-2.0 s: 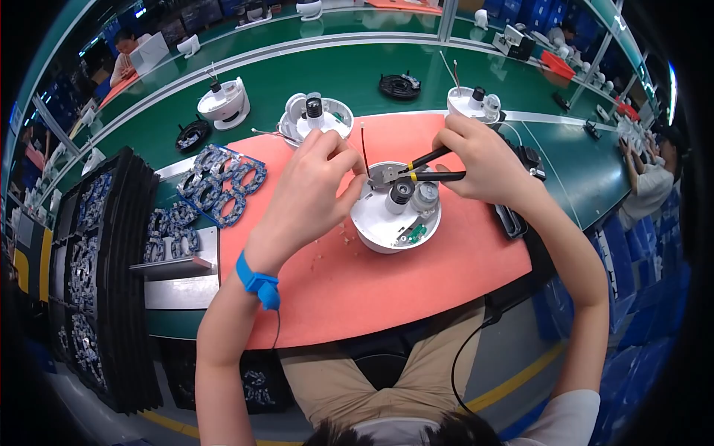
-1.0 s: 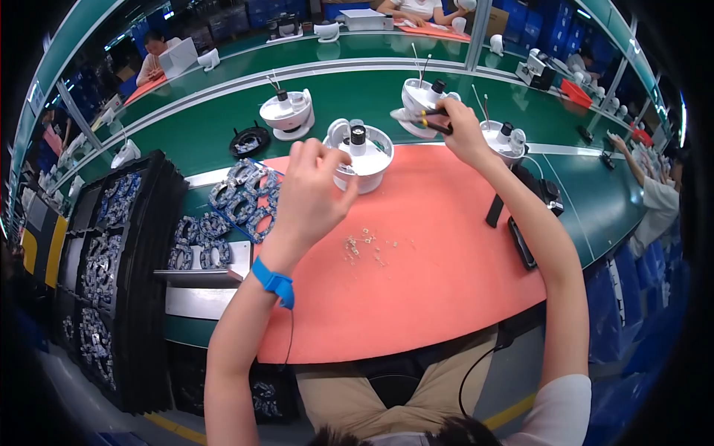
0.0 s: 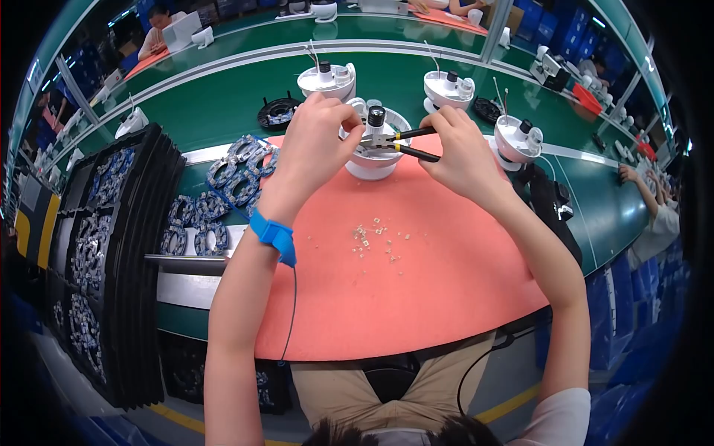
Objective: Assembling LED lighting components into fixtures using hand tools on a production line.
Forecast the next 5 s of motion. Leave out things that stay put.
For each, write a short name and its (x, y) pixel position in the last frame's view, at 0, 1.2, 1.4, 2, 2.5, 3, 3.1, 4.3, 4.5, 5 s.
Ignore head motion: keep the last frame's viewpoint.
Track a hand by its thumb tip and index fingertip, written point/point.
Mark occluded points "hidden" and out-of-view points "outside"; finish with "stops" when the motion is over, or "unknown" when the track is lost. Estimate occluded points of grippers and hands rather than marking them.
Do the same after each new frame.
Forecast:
black and yellow cutting pliers: (397, 142) (403, 144) (395, 161) (400, 183) (435, 131) (422, 91) (401, 98) (450, 152) (441, 154) (479, 167)
white dome fixture housing: (374, 143) (369, 134) (365, 139) (378, 138) (435, 107) (458, 89) (511, 103) stops
white dome fixture housing: (327, 84) (327, 84) (327, 84) (327, 84) (327, 84) (327, 84) (327, 84) (429, 197) stops
left hand: (358, 129)/(353, 128) (325, 167)/(320, 169) (325, 162)/(320, 166) (301, 143)/(304, 147) (331, 181)/(332, 175) (353, 221)/(350, 211) (357, 226)/(353, 214) (402, 149)/(383, 157) (402, 149)/(386, 155) (363, 166)/(348, 176)
right hand: (425, 154)/(429, 131) (411, 155)/(404, 129) (410, 166)/(398, 144) (413, 172)/(405, 161) (448, 140)/(446, 123) (431, 105)/(434, 85) (421, 108)/(418, 89) (475, 153)/(466, 136) (466, 156)/(457, 137) (488, 179)/(485, 161)

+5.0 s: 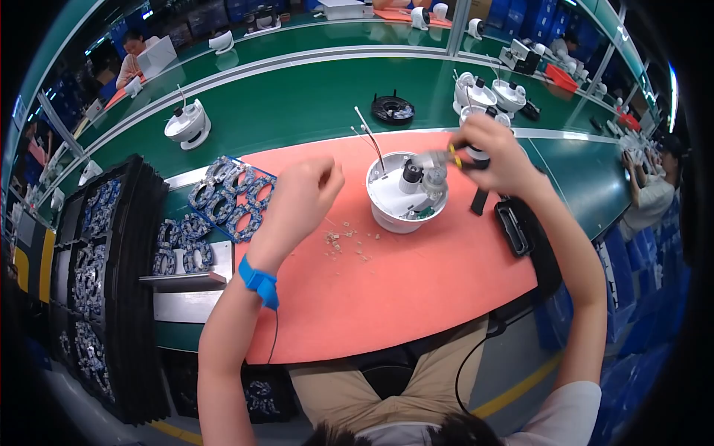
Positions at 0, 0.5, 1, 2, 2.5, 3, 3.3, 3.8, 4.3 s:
black and yellow cutting pliers: (452, 157) (385, 161) (352, 122) (472, 151) (446, 209) (443, 185) (429, 145) (408, 163) (434, 229)
white dome fixture housing: (406, 192) (372, 123) (333, 100) (420, 100) stops
white dome fixture housing: (485, 123) (485, 123) (485, 123) (505, 106) (444, 152) (407, 208) (407, 207) (405, 207) (397, 203)
left hand: (339, 170)/(326, 182) (340, 222)/(330, 224) (345, 220)/(330, 228) (344, 209)/(343, 202) (351, 209)/(350, 191) (376, 209)/(373, 199) (368, 194)/(363, 190) (371, 172)/(362, 167) (330, 204)/(324, 200)
right hand: (463, 168)/(457, 150) (393, 155)/(392, 144) (371, 126)/(371, 112) (494, 146)/(489, 136) (456, 201)/(457, 187) (451, 191)/(450, 168) (447, 153)/(440, 132) (432, 159)/(425, 146) (441, 225)/(433, 206)

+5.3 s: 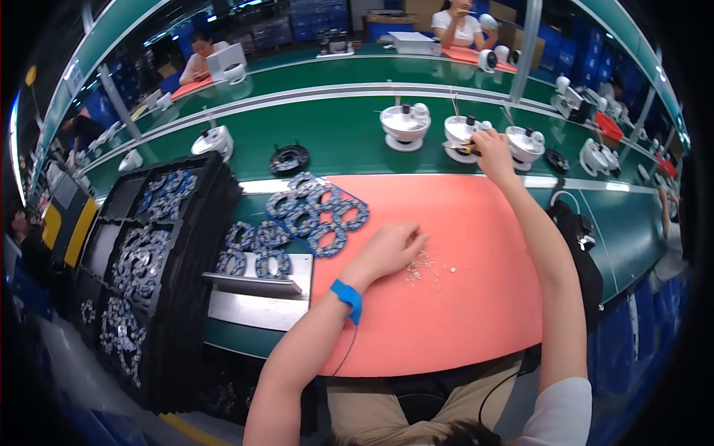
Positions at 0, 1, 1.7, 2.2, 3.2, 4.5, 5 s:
black and yellow cutting pliers: (465, 147) (450, 204) (453, 161) (451, 165) (471, 188) (333, 157) (360, 148)
white dome fixture housing: (465, 137) (594, 163) stops
white dome fixture housing: (405, 125) (436, 174) (445, 203) (448, 201) (453, 158) (482, 138) (482, 138)
white dome fixture housing: (212, 143) (212, 143) (212, 143) (212, 143) (212, 143) (312, 132) (341, 132)
left hand: (426, 237)/(414, 240) (409, 199)/(394, 180) (411, 175)/(408, 174) (418, 174)/(416, 173) (394, 224)/(401, 211) (437, 251)/(435, 236) (432, 238)/(425, 230)
right hand: (477, 150)/(475, 143) (456, 200)/(453, 194) (469, 161)/(458, 151) (467, 165)/(460, 160) (472, 183)/(468, 172) (346, 163)/(332, 131) (375, 150)/(364, 138)

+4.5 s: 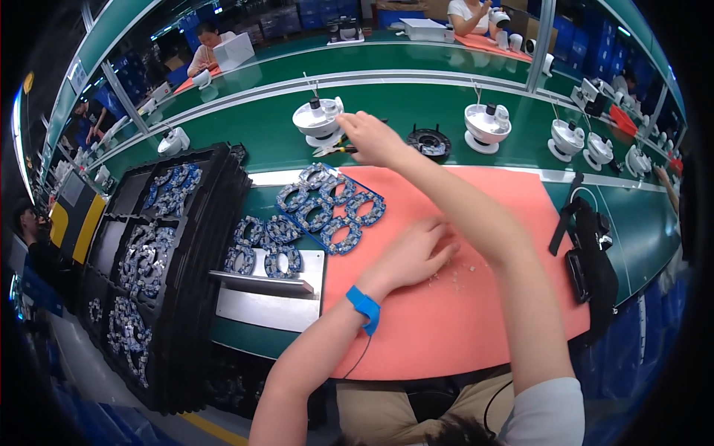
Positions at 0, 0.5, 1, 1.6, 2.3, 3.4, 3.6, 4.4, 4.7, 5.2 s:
black and yellow cutting pliers: (341, 146) (371, 136) (496, 217) (491, 148) (481, 156) (468, 137) (459, 139) (492, 195) stops
white dome fixture housing: (318, 120) (341, 122) (533, 225) (515, 205) (508, 200) (472, 123) (462, 129) (518, 147) stops
left hand: (450, 247)/(448, 231) (445, 233)/(438, 224) (448, 186)/(452, 168) (449, 155)/(449, 152) (455, 155)/(455, 152) (420, 223)/(428, 221) (424, 225)/(437, 227) (409, 224)/(413, 223) (402, 225)/(402, 225) (413, 230)/(406, 230)
right hand: (355, 152)/(340, 118) (385, 139)/(374, 126) (500, 215)/(496, 203) (504, 154)/(497, 141) (494, 155)/(483, 144) (473, 141)/(470, 134) (462, 145)/(461, 131) (458, 238)/(455, 217) (443, 268)/(435, 248) (443, 244)/(437, 240)

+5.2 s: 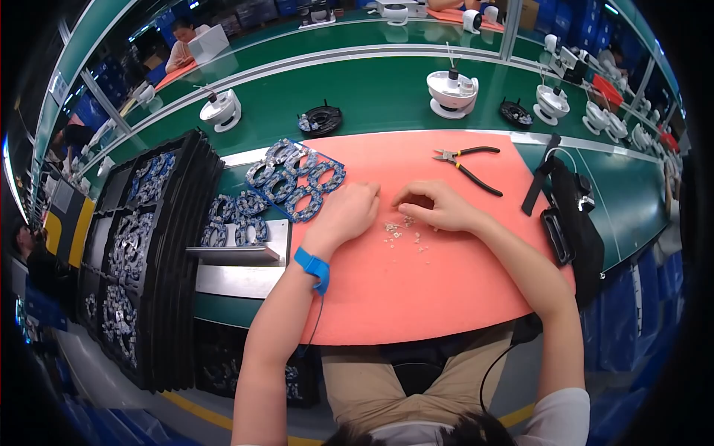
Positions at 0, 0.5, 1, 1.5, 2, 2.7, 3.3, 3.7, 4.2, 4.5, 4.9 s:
blue panel of LED ring boards: (295, 178) (292, 179) (298, 166) (231, 204) (183, 221) (177, 222) (170, 228) (164, 225) (164, 227) (176, 225) (194, 218)
left hand: (373, 197)/(368, 198) (366, 194)/(362, 192) (381, 200)/(380, 191) (378, 186)/(375, 170) (387, 195)/(385, 198) stops
right hand: (402, 211)/(398, 207) (353, 158)/(354, 157) (348, 146)/(346, 146) (307, 105)/(319, 104) (236, 146)/(249, 152) (231, 151)/(241, 157) (230, 172)/(238, 172) (234, 173)/(237, 175) (233, 173)/(235, 175) (227, 169)/(228, 167) (232, 154)/(223, 162)

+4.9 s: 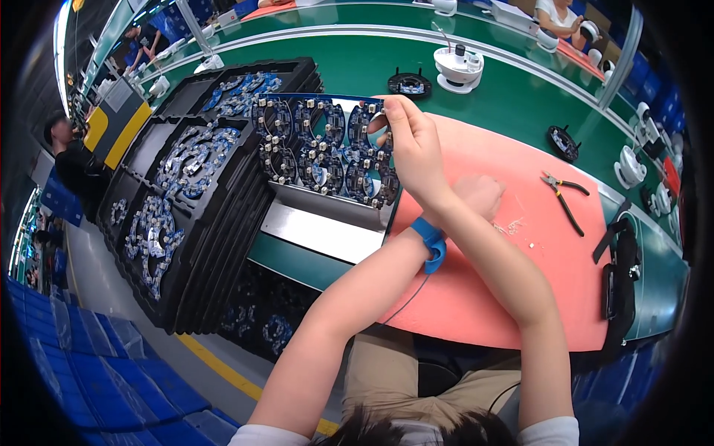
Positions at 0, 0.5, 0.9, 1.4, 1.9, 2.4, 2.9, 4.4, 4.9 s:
blue panel of LED ring boards: (325, 151) (355, 124) (466, 86) (448, 113) (433, 106) (431, 119) (438, 128) (467, 154) (440, 162)
thin blue circuit board strip: hidden hidden hidden hidden hidden (522, 180) (501, 205) (499, 248) (499, 248)
left hand: (493, 195)/(489, 196) (477, 184)/(474, 179) (467, 126)/(471, 96) (457, 132)/(440, 109) (466, 141)/(445, 120) (451, 137)/(420, 114) (447, 138)/(424, 116) (478, 185)/(483, 160) (475, 200)/(477, 191)
right hand: (388, 99)/(365, 103) (417, 82)/(398, 86) (524, 79)/(510, 77) (351, 213)/(352, 205) (486, 150)/(483, 137) (535, 212)/(536, 209) (525, 236)/(526, 233) (541, 182)/(535, 174) (559, 119)/(560, 111)

